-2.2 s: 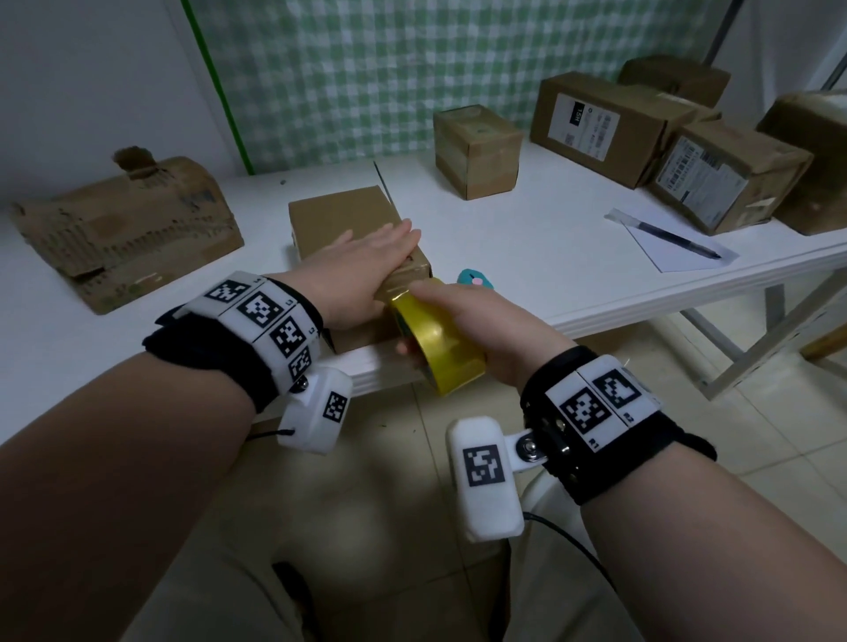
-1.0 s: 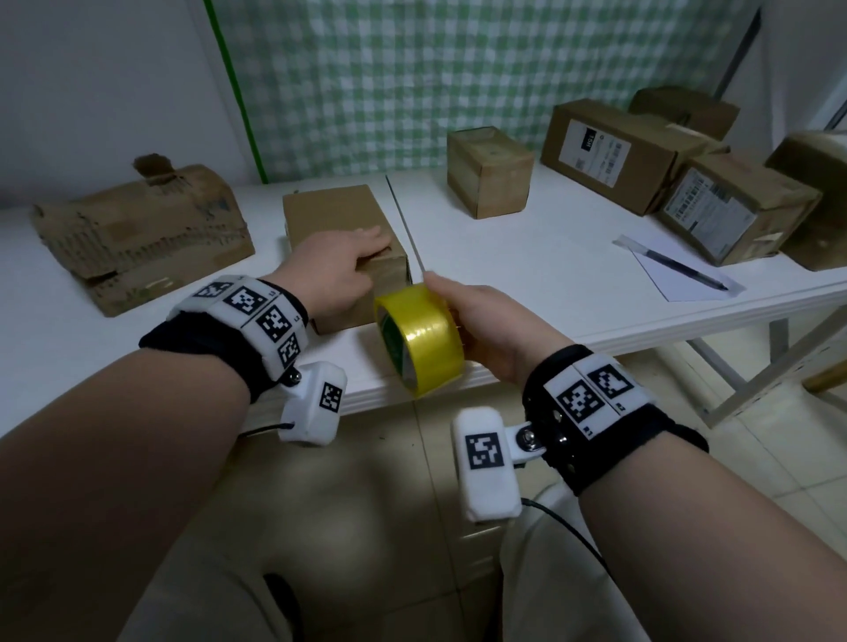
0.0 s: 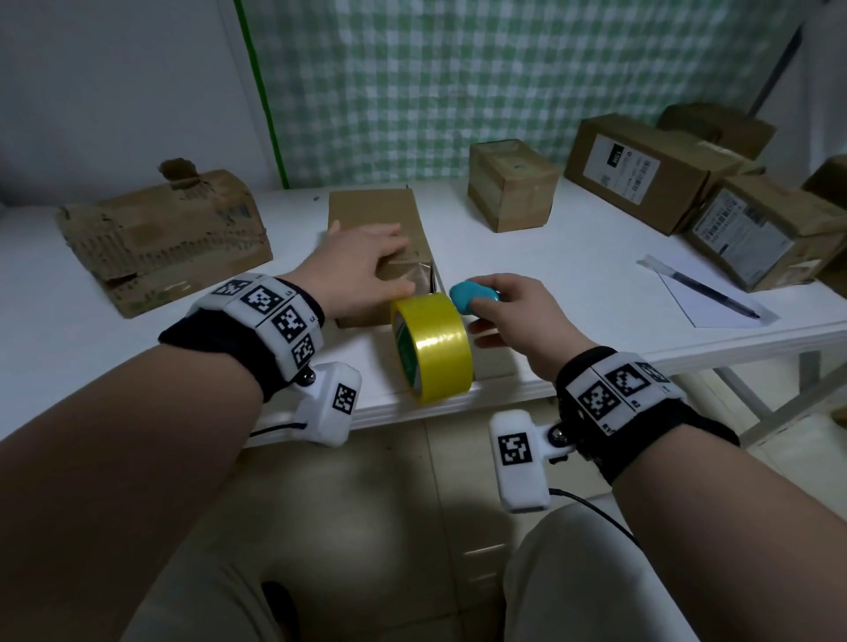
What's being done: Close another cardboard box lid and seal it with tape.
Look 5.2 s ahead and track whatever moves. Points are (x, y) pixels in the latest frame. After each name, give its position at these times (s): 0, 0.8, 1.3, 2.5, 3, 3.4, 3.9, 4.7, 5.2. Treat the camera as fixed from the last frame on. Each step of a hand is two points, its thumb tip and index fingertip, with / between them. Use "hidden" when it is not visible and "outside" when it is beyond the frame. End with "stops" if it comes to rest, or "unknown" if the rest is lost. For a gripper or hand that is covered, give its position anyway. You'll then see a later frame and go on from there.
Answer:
plain brown cardboard box: (380, 249) (380, 249) (380, 249) (380, 249) (367, 263) stops
yellow tape roll: (431, 345) (395, 350) (387, 358) (359, 363) (356, 371) (329, 375) (276, 355) (292, 313) (302, 340)
small teal cutter: (472, 297) (466, 296) (427, 274) (433, 294) (397, 233) (396, 243) (393, 241) (344, 221) (353, 205)
left hand: (420, 281)/(409, 238) (401, 302)/(404, 312) (397, 306)/(405, 313) (373, 312)/(372, 319) (371, 319)/(374, 327) (347, 318)/(358, 324) (295, 291)/(304, 294) (302, 292)/(319, 261) (306, 283)/(322, 293)
right hand: (473, 299)/(463, 284) (458, 281)/(436, 275) (424, 277)/(416, 264) (426, 304)/(424, 294) (371, 269)/(385, 245) (378, 311)/(393, 265) (358, 276)/(382, 261) (321, 240)/(333, 243) (334, 213)/(346, 217)

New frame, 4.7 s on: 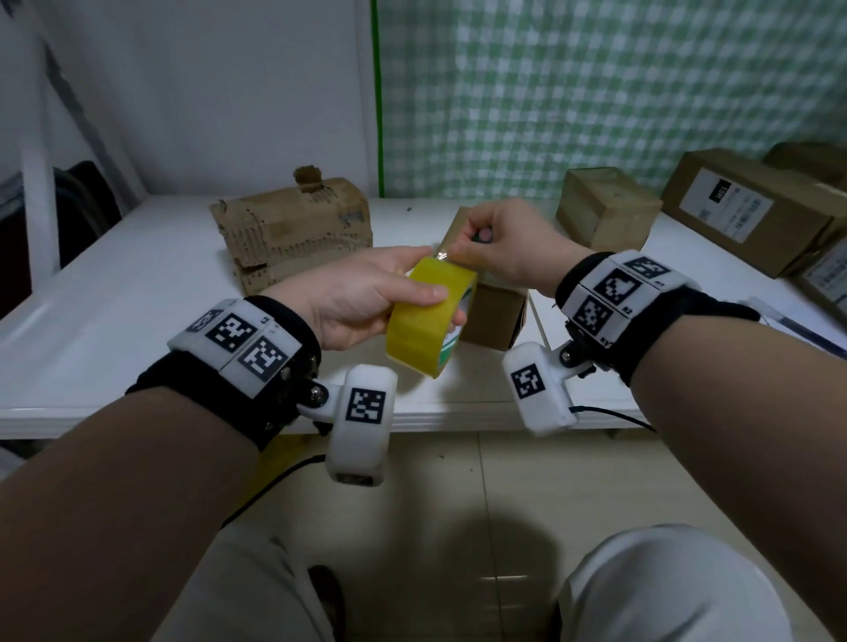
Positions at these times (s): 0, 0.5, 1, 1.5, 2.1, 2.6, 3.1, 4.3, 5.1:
yellow tape roll: (431, 315) (420, 340) (429, 343) (430, 341) (430, 346) (431, 347) (433, 348) (433, 357) (429, 359)
small teal cutter: (482, 237) (482, 222) (478, 233) (474, 239) hidden hidden hidden (480, 243) (451, 287)
left hand: (449, 298)/(462, 271) (436, 289)/(443, 300) (445, 293)/(413, 269) (449, 296)/(442, 281) (449, 300)/(443, 281) (452, 302)/(457, 284) (452, 323)/(459, 297) (447, 302)/(457, 325) (440, 306)/(455, 323)
right hand: (447, 251)/(462, 255) (456, 227)/(466, 231) (451, 239)/(464, 244) (447, 242)/(457, 245) (438, 239)/(480, 232) (434, 271)/(465, 252) (429, 290)/(461, 265) (481, 246)/(454, 234) (446, 289)/(453, 283)

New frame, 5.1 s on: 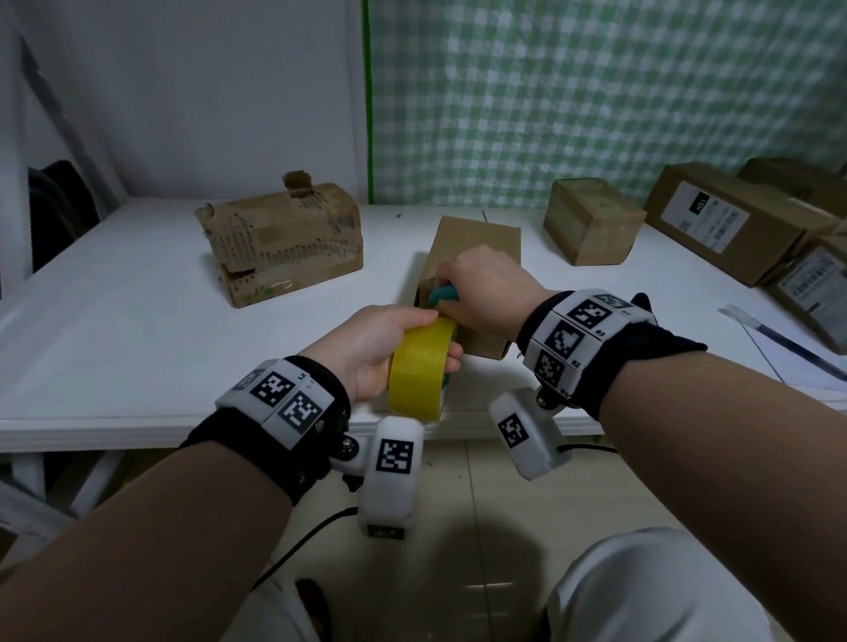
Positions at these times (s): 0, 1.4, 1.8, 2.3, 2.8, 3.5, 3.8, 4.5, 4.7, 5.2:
small teal cutter: (443, 294) (456, 299) (466, 298) (470, 260) (461, 256) (464, 256) (459, 288) (474, 310) (478, 316) (456, 255)
left hand: (433, 314)/(448, 331) (432, 315)/(446, 337) (432, 314)/(449, 337) (434, 317)/(449, 342) (431, 321)/(443, 348) (437, 324)/(448, 349) (437, 324)/(449, 349) (436, 327)/(451, 353) (433, 324)/(448, 347) (434, 326)/(446, 359)
right hand: (439, 296)/(445, 290) (450, 300)/(454, 296) (460, 301)/(463, 298) (459, 264)/(462, 256) (427, 303)/(433, 267) (467, 257)/(439, 231) (454, 290)/(456, 284) (457, 313)/(462, 321) (478, 321)/(490, 317) (428, 295)/(441, 274)

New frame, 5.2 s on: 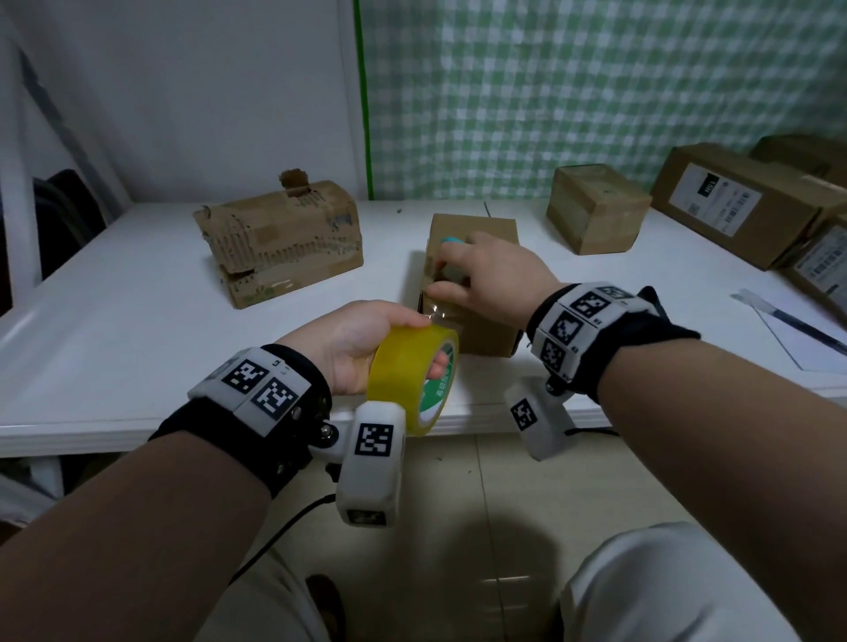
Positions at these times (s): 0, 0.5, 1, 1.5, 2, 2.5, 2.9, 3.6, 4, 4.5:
plain brown cardboard box: (472, 282) (472, 282) (472, 282) (472, 282) (478, 279) (483, 277) (481, 277) (552, 333) (535, 335) (527, 335)
yellow tape roll: (413, 379) (397, 390) (345, 338) (330, 344) (328, 336) (326, 329) stops
small teal cutter: (453, 248) (452, 254) (450, 252) (484, 232) (526, 236) (523, 264) (523, 266) (619, 241) (596, 277) (584, 279)
left hand: (431, 320)/(444, 353) (417, 331)/(428, 361) (378, 308)/(375, 282) (361, 356)/(391, 306) (480, 308)/(472, 243) (518, 318)/(497, 246) (482, 319)/(433, 238) (492, 328)/(521, 275) (521, 331)/(512, 265) (518, 322)/(505, 274)
right hand: (425, 290)/(439, 267) (431, 318)/(448, 271) (427, 302)/(448, 271) (460, 256)/(464, 249) (473, 268)/(495, 230) (504, 259)/(493, 244) (504, 265)/(496, 247) (604, 227)/(587, 216) (572, 270)/(572, 246) (567, 273)/(557, 253)

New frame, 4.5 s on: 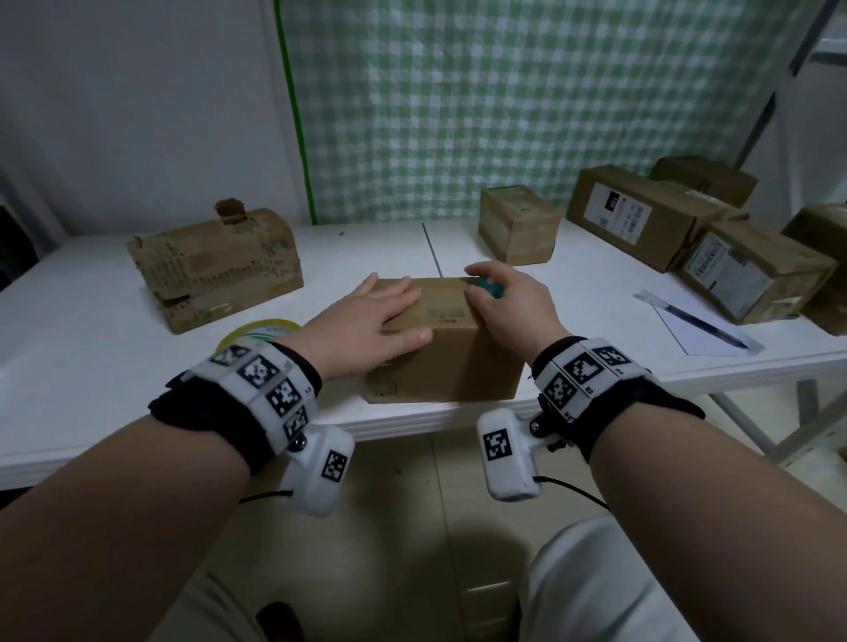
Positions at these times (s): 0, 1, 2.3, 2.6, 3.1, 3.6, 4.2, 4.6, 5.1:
yellow tape roll: (261, 347) (292, 253) (432, 224) (475, 214) (476, 229) (442, 252) (432, 252) (412, 268) (414, 270)
small teal cutter: (490, 286) (433, 247) (499, 151) (472, 121) (469, 143) (432, 169) (394, 195) (366, 217) (369, 219)
left hand: (427, 326)/(420, 286) (284, 240)/(251, 195) (368, 205)/(362, 211) (345, 199)/(342, 200) (335, 252)/(334, 262) (333, 283)/(326, 288) (334, 298)/(332, 300) (331, 317)/(329, 319) (357, 338)/(364, 341)
right hand: (473, 281)/(466, 265) (376, 252)/(384, 233) (453, 224)/(456, 168) (484, 183)/(440, 147) (490, 180)/(456, 172) (437, 203)/(424, 211) (421, 210)/(409, 214) (392, 229)/(390, 235) (396, 233)/(390, 237)

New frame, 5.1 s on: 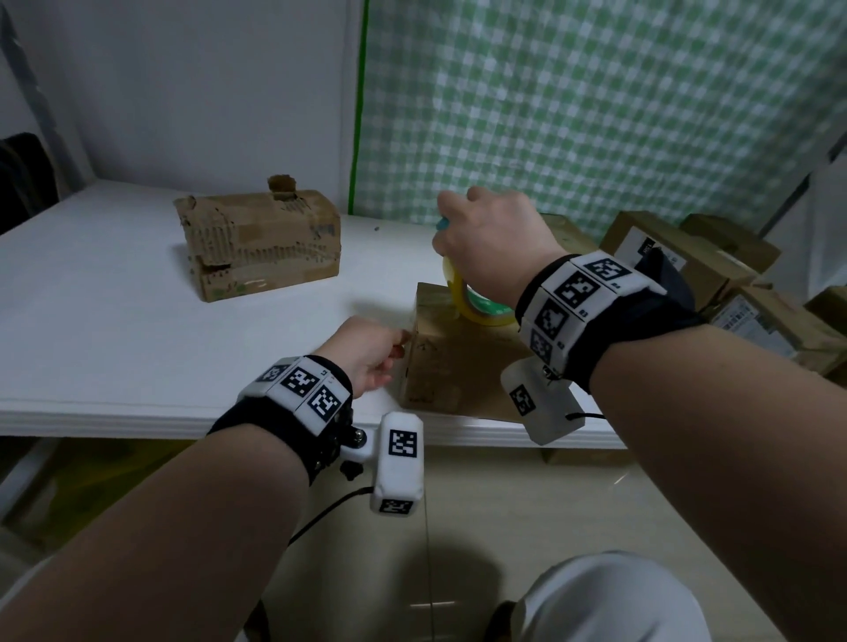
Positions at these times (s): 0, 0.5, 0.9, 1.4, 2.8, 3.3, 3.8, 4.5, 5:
plain brown cardboard box: (470, 353) (473, 352) (472, 352) (472, 360) (484, 349) (486, 351) (484, 348) (474, 343) (468, 336)
yellow tape roll: (484, 285) (486, 286) (497, 284) (504, 267) (631, 345) (619, 357) stops
small teal cutter: (443, 225) (446, 225) (465, 211) hidden hidden hidden hidden hidden (644, 301)
left hand: (401, 339)/(410, 345) (446, 322)/(446, 321) (507, 330)/(469, 296) (502, 326)/(454, 287) (512, 328)/(468, 295) (512, 321)/(461, 287) (542, 332)/(474, 282) (593, 360)/(605, 320) (574, 390)/(593, 303)
right hand: (469, 244)/(458, 246) (467, 248)/(458, 247) (488, 245)/(459, 234) (533, 273)/(538, 274) (657, 305)/(635, 297) (649, 325)/(624, 311) (645, 326)/(625, 315) (638, 328)/(624, 316) (649, 335)/(635, 316)

